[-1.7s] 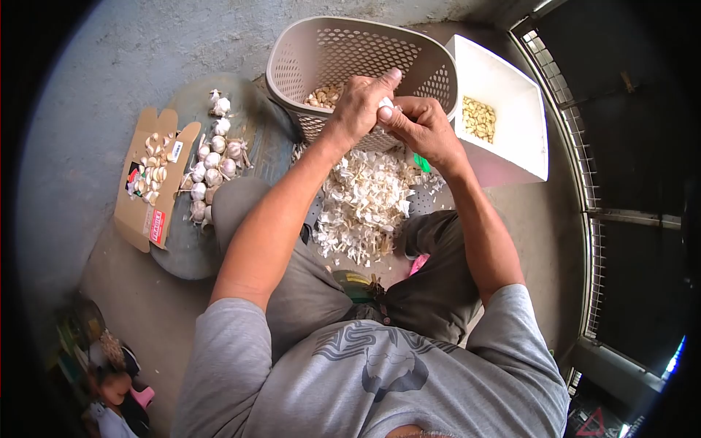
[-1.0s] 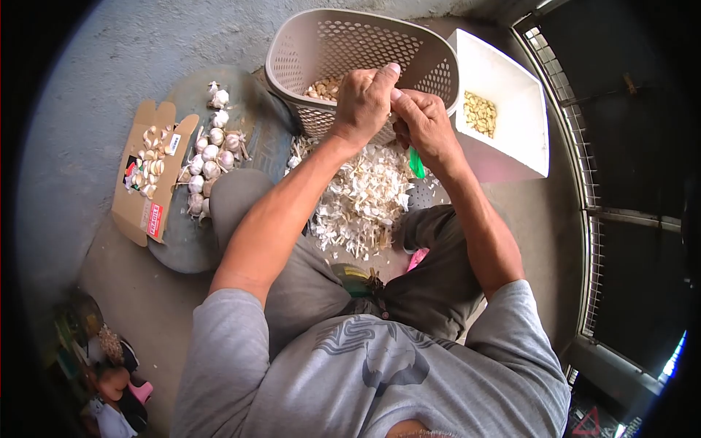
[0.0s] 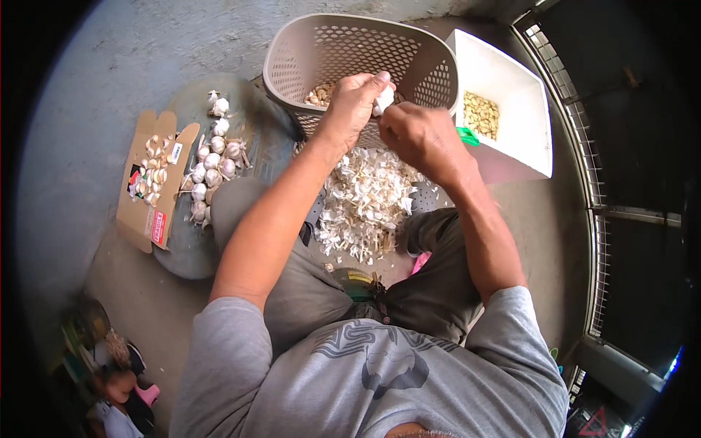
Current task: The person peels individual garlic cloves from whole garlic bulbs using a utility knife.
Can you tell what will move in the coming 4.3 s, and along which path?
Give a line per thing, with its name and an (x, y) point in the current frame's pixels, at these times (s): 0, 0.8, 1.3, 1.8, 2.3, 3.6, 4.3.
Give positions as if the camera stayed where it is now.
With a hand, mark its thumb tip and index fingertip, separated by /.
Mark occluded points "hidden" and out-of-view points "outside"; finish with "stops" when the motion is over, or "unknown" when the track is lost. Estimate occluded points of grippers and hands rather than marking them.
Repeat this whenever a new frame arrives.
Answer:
green utility knife: (466, 135) (427, 152) (414, 151) (432, 164) (427, 153) (411, 147) (416, 151)
partly peeled garlic bulb: (383, 99) (387, 93) (383, 91) (371, 80) (383, 95) (383, 97) (387, 91)
left hand: (382, 70)/(392, 85) (388, 71)/(388, 86) (383, 68)/(387, 78) (364, 58)/(375, 71) (383, 65)/(391, 82) (373, 61)/(386, 82) (380, 55)/(384, 78)
right hand: (388, 125)/(398, 128) (387, 91)/(393, 94) (396, 89)/(395, 99) (375, 132)/(376, 125) (380, 99)/(387, 93) (400, 94)/(391, 92) (393, 96)/(393, 85)

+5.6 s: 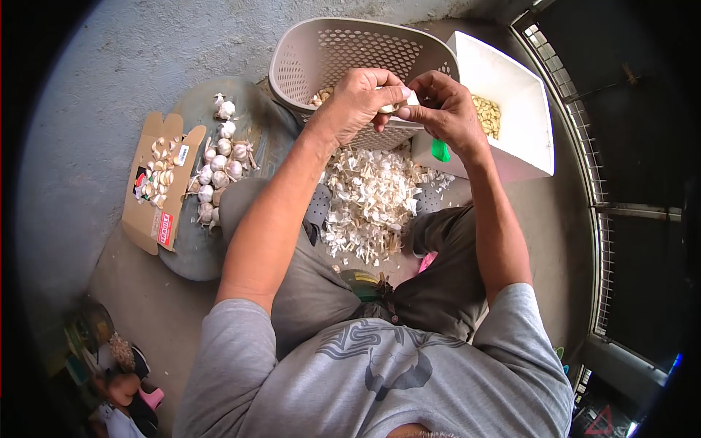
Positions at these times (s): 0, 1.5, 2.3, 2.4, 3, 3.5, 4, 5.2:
green utility knife: (439, 147) (423, 148) (434, 149) stops
partly peeled garlic bulb: (399, 102) (403, 89) (402, 99) (403, 101) (410, 96) (415, 93) (406, 98) (402, 94)
left hand: (410, 90)/(407, 99) (406, 90)/(399, 96) (399, 84)/(397, 94) (404, 100)/(397, 108) (411, 100)/(407, 104) (408, 90)/(405, 99) (406, 87)/(406, 93) (396, 88)/(391, 89)
right hand: (399, 110)/(409, 95) (408, 84)/(401, 92) (413, 86)/(410, 97) (417, 84)/(412, 95) (422, 84)/(409, 86) (420, 87)/(420, 86) (408, 99)/(410, 88) (399, 101)/(409, 94)

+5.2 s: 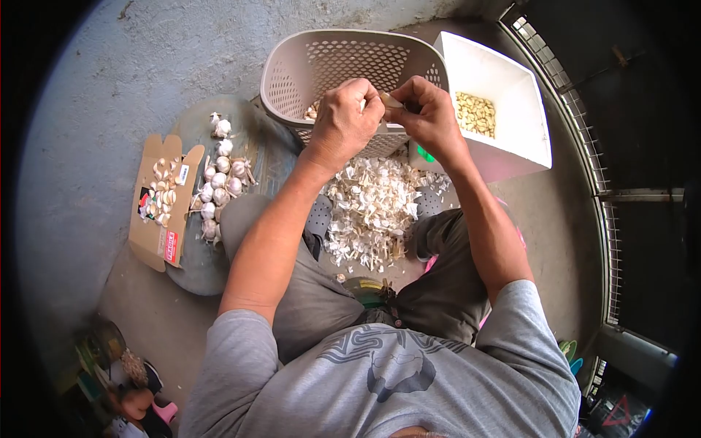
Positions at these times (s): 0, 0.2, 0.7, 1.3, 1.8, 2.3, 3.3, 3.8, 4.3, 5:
green utility knife: (424, 151) (416, 153) (412, 149) (423, 155) (430, 143) (437, 144) (429, 152) (434, 156) (424, 156) (415, 145)
partly peeled garlic bulb: (386, 102) (389, 100) (387, 130) (390, 100) (386, 101) (387, 105) (385, 100) (381, 101) (366, 108) (387, 105)
left hand: (378, 97)/(374, 98) (381, 95)/(377, 102) (398, 136)/(390, 138) (394, 99)/(391, 100) (386, 95)/(381, 108) (386, 99)/(384, 107) (383, 91)/(383, 109) (380, 86)/(378, 104) (372, 80)/(372, 75) (389, 95)/(385, 82)
right hand: (383, 109)/(392, 101) (391, 103)/(396, 97) (407, 85)/(406, 83) (405, 83)/(393, 104) (408, 85)/(405, 94) (410, 91)/(410, 95) (392, 106)/(388, 93) (396, 108)/(394, 111) (374, 106)/(376, 98) (408, 80)/(407, 89)

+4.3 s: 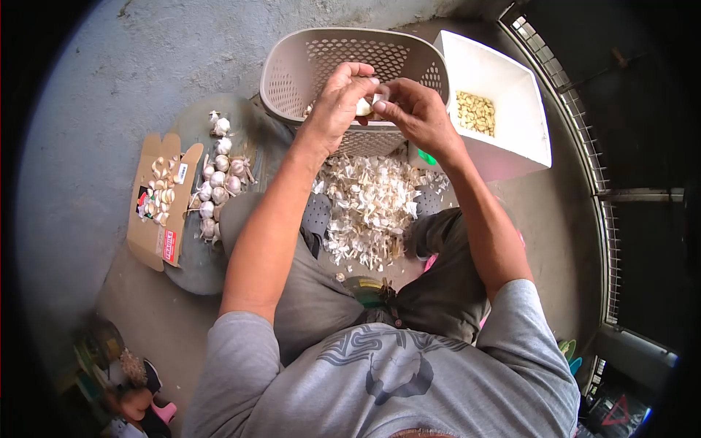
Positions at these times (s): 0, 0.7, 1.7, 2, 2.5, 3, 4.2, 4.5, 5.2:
green utility knife: (425, 154) (416, 143) (416, 128) (420, 120) (436, 121) (421, 118) (414, 98) (422, 116) (403, 123)
partly peeled garlic bulb: (367, 105) (388, 102) (385, 111) (404, 148) (384, 104) (386, 94) (384, 85) (384, 93) (364, 88)
left hand: (373, 77)/(373, 73) (390, 93)/(386, 79) (393, 105)/(398, 103) (420, 133)/(421, 134) (391, 83)/(387, 92) (387, 81)/(386, 89) (381, 88)/(393, 87) (382, 92)/(397, 85) (354, 78)/(360, 84)
right hand: (375, 104)/(376, 96) (409, 77)/(408, 86) (468, 58)/(409, 58) (450, 61)/(415, 56) (405, 92)/(405, 101) (398, 91)/(397, 98) (399, 89)/(401, 89) (413, 76)/(409, 83) (374, 99)/(380, 98)

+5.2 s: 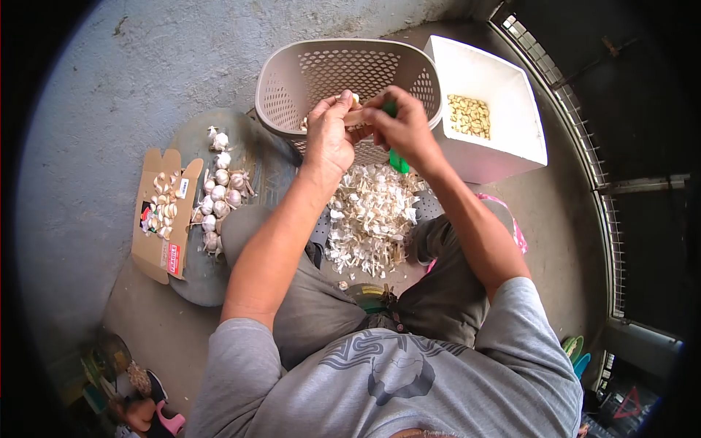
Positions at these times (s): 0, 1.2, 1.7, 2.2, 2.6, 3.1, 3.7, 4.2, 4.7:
green utility knife: (393, 131) (402, 122) (408, 125) (417, 127) (415, 126) (402, 110) (412, 131) (412, 128) (408, 109)
partly peeled garlic bulb: (354, 100) (365, 110) (372, 105) (368, 103) (377, 107) (379, 106) (377, 100) (379, 103) (382, 107)
left hand: (344, 90)/(350, 96) (366, 101)/(361, 92) (371, 100)/(360, 80) (369, 101)/(367, 90) (383, 112)/(380, 101) (377, 103)/(377, 95) (368, 98)/(373, 94) (375, 101)/(377, 98) (374, 103)/(378, 107)
right hand: (364, 110)/(370, 108) (372, 115)/(375, 115) (388, 92)/(389, 101) (382, 107)/(381, 108) (385, 115)/(386, 112) (386, 107)/(390, 99) (379, 112)/(383, 106) stops

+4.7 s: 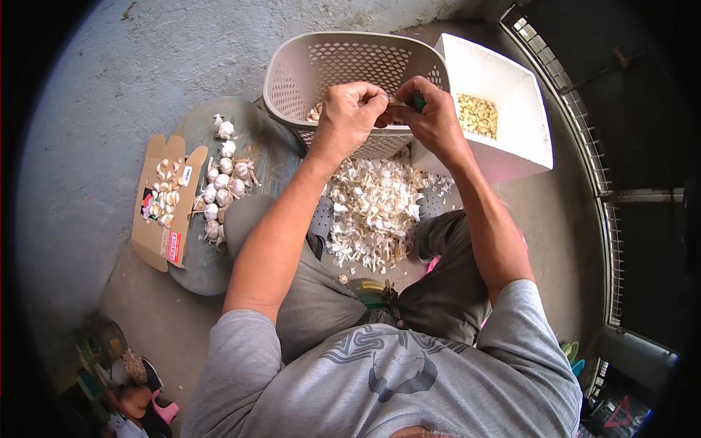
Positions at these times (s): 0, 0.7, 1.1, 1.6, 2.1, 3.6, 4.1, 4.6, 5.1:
green utility knife: (419, 105) (426, 103) (425, 122) (427, 121) (424, 122) (418, 131) (414, 133) (421, 132) (425, 125)
left hand: (386, 97)/(389, 101) (393, 96)/(395, 96) (387, 100)/(381, 102) (386, 99)/(385, 99) (384, 96)/(382, 99) (390, 97)/(387, 102) (389, 99)/(386, 107) (360, 99)/(352, 104) (369, 125)/(383, 118)
right hand: (390, 106)/(399, 102) (400, 103)/(406, 97) (393, 110)/(401, 101) (394, 104)/(402, 96) (394, 102)/(399, 97) (406, 92)/(405, 97) (401, 95)/(400, 99) (407, 102)/(405, 105) (404, 97)/(399, 83)

